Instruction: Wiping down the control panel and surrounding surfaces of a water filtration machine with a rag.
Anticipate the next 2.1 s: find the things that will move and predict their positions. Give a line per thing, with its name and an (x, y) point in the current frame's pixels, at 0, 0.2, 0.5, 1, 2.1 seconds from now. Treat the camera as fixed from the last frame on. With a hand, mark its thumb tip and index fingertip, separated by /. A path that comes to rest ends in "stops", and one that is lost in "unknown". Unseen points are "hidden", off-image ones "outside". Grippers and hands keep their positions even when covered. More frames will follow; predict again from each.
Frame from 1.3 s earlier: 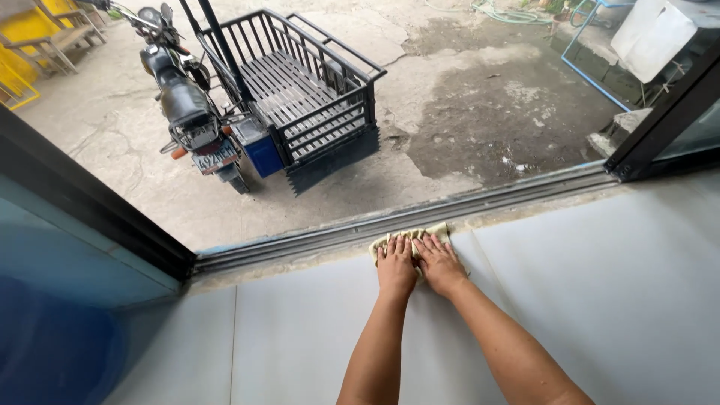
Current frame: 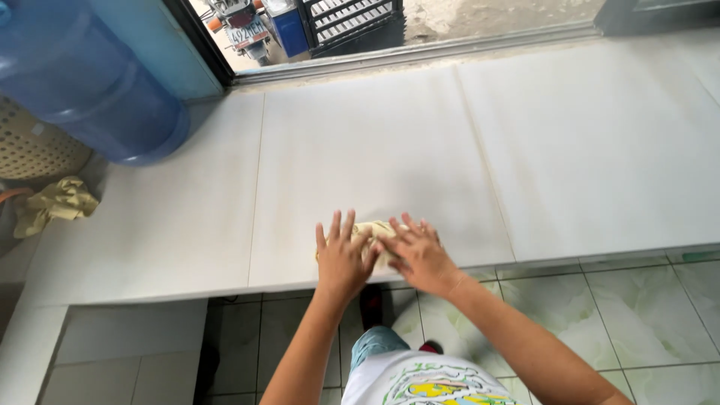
pale yellow rag: (371, 241) (373, 223) (358, 138) (353, 79) (321, 254)
left hand: (377, 249)/(369, 229) (370, 242)/(368, 216) (357, 150)/(354, 131) (351, 87)/(352, 75) (319, 274)/(319, 254)
right hand: (392, 258)/(382, 233) (386, 244)/(373, 224) (367, 149)/(356, 133) (359, 88)/(353, 75) (338, 270)/(321, 255)

